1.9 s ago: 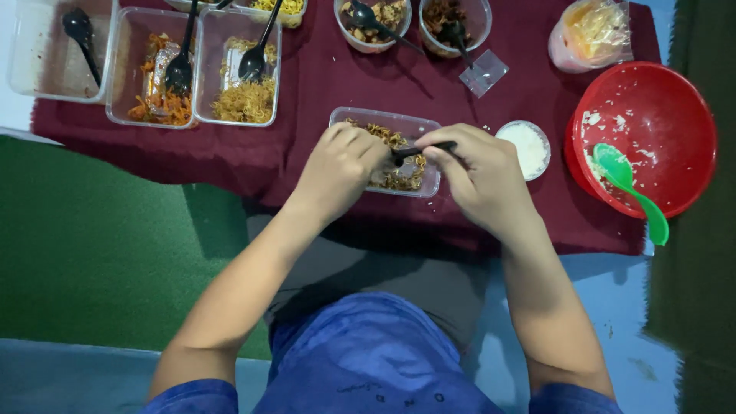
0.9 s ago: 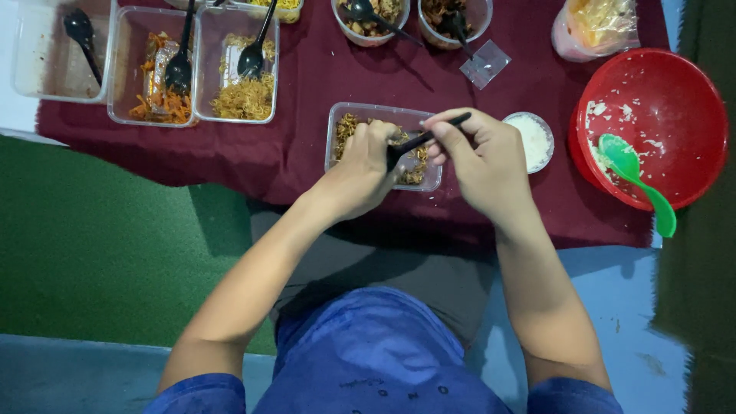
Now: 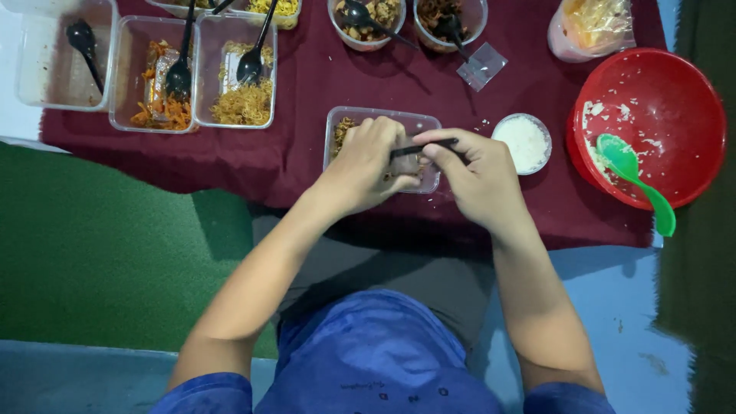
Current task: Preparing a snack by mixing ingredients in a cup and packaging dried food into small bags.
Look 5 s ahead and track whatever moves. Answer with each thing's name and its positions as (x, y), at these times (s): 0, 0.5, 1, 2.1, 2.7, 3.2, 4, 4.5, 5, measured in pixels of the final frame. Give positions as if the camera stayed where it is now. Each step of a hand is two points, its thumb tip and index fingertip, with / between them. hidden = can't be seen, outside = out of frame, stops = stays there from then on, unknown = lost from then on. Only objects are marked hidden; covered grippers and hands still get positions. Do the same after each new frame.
black plastic spork: (409, 149) (417, 151) (500, 159) hidden (423, 140) (427, 160) (450, 146) (422, 143) (421, 145)
small zip bag with dried food: (405, 164) (396, 158) (399, 143) (384, 155) (348, 152) (352, 157) (364, 149) (373, 158) (372, 157)
left hand: (409, 186)/(402, 145) (392, 159)/(398, 148) (389, 142)/(390, 140) (376, 165)/(373, 160) (348, 160)/(349, 157) (351, 160)/(354, 158) (358, 152)/(356, 152) (372, 156)/(369, 155) (369, 152)/(367, 153)
right hand: (430, 143)/(416, 136) (444, 147)/(432, 142) (547, 124)/(514, 146) (439, 128)/(425, 135) (432, 151)/(429, 143) (451, 155)/(440, 153) (487, 145)/(476, 140) (441, 143)/(435, 140) (441, 142)/(436, 144)

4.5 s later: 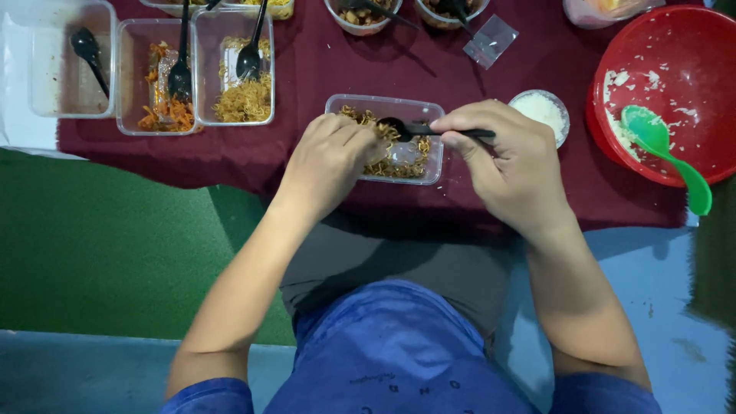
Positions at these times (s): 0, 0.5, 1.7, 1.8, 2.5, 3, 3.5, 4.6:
black plastic spork: (421, 130) (420, 132) (441, 151) (439, 152) (459, 139) (435, 123) (412, 130) (434, 150)
small zip bag with dried food: (376, 147) (375, 147) (355, 147) (356, 149) (365, 134) (379, 147) (376, 149) (348, 136)
left hand: (375, 145)/(372, 144) (372, 141)/(369, 143) (346, 149)/(348, 147) (347, 150)/(349, 149) (360, 137)/(360, 135) (378, 145)/(374, 145) (377, 150)/(371, 142) (342, 142)/(348, 136)
right hand: (442, 129)/(436, 126) (441, 127)/(436, 130) (462, 128)/(451, 137) (463, 136)/(451, 139) (497, 129)/(484, 128) (455, 112)/(446, 115) (429, 125)/(424, 128) (465, 140)/(455, 140)

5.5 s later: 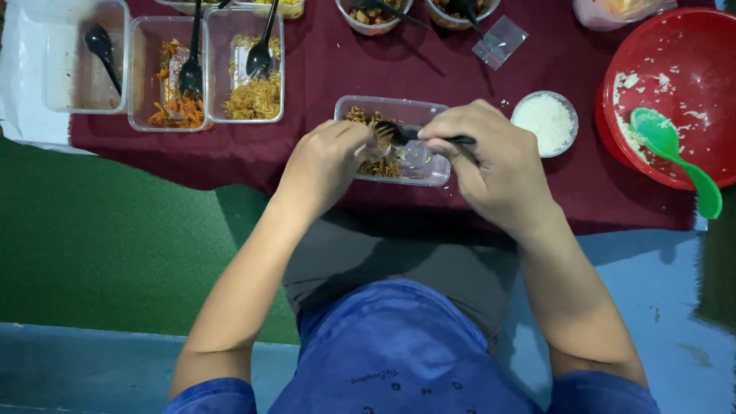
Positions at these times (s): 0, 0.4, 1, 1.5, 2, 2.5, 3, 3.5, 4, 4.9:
black plastic spork: (414, 135) (434, 148) (432, 156) stops
small zip bag with dried food: (375, 146) (363, 131) (414, 186) (412, 204) (411, 211) (403, 228) (416, 224) (504, 116) (472, 111) (472, 111)
left hand: (369, 149)/(369, 147) (362, 128)/(354, 127) (421, 196)/(415, 197) (414, 218)/(414, 201) (408, 217)/(407, 218) (397, 224)/(397, 227) (407, 219)/(402, 218) (338, 148)/(332, 128) (333, 156)/(331, 140) (334, 102)/(331, 103)
right hand: (428, 137)/(424, 139) (451, 154)/(450, 149) (424, 200)/(431, 167) (421, 215)/(420, 213) (414, 214)/(416, 220) (410, 224)/(409, 233) (434, 217)/(434, 222) (533, 100)/(530, 96) (479, 150)/(487, 143) (500, 176)/(504, 169)

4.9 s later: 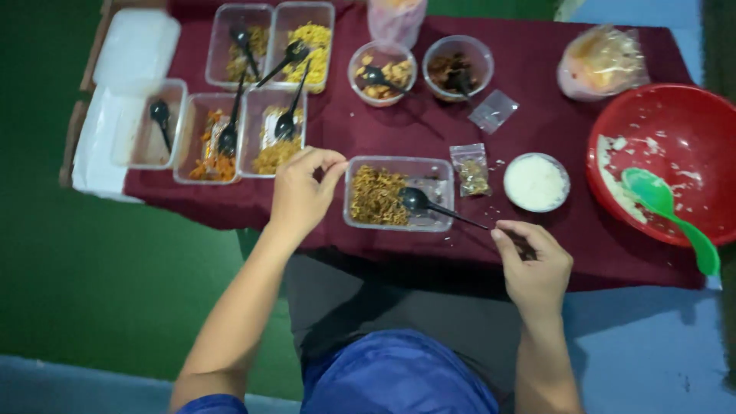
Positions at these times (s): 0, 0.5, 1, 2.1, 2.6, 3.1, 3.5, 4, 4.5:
black plastic spork: (437, 208) (437, 208) (437, 208) (437, 208) (437, 208) (437, 208) (437, 208) (437, 208) (441, 187)
small empty zip bag: hidden hidden hidden (505, 205) (432, 254) (408, 268) (404, 280) (355, 264) (329, 262)
left hand: (346, 164)/(344, 165) (456, 71)/(433, 76) (602, 90)/(612, 77) (490, 202)/(489, 205) (423, 277)/(423, 278) (395, 274)/(391, 269) (386, 292)/(391, 291) (358, 272)/(348, 281) (333, 269)/(326, 273)
right hand: (497, 230)/(499, 223) (537, 267)/(536, 262) (597, 292)/(608, 276) (507, 252)/(511, 243) (422, 272)/(431, 270) (408, 276)/(409, 270) (415, 288)/(411, 279) (403, 227)/(405, 235) (429, 224)/(438, 223)

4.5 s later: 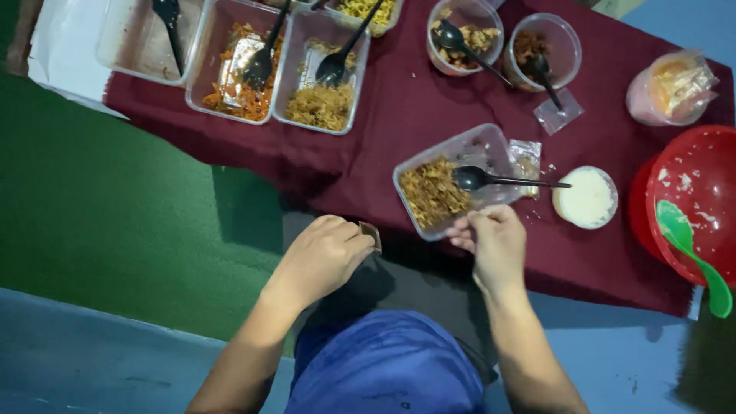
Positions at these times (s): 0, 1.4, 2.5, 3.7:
black plastic spork: (501, 179) hidden outside hidden
clear rectangular tub of brown dried food: (458, 182) outside outside hidden
small empty zip bag: (369, 237) (296, 201) (359, 247) (430, 191)
round clear cup of dark brown food: (542, 52) (542, 52) (564, 107) (487, 195)
black plastic spoon: (546, 80) (546, 80) (554, 123) hidden
left hand: (374, 246)/(363, 248) (302, 214)/(306, 206) (359, 254)/(361, 247) (432, 202)/(426, 202)
right hand: (470, 213)/(479, 213) outside (498, 156)/(504, 145) (530, 219)/(527, 209)

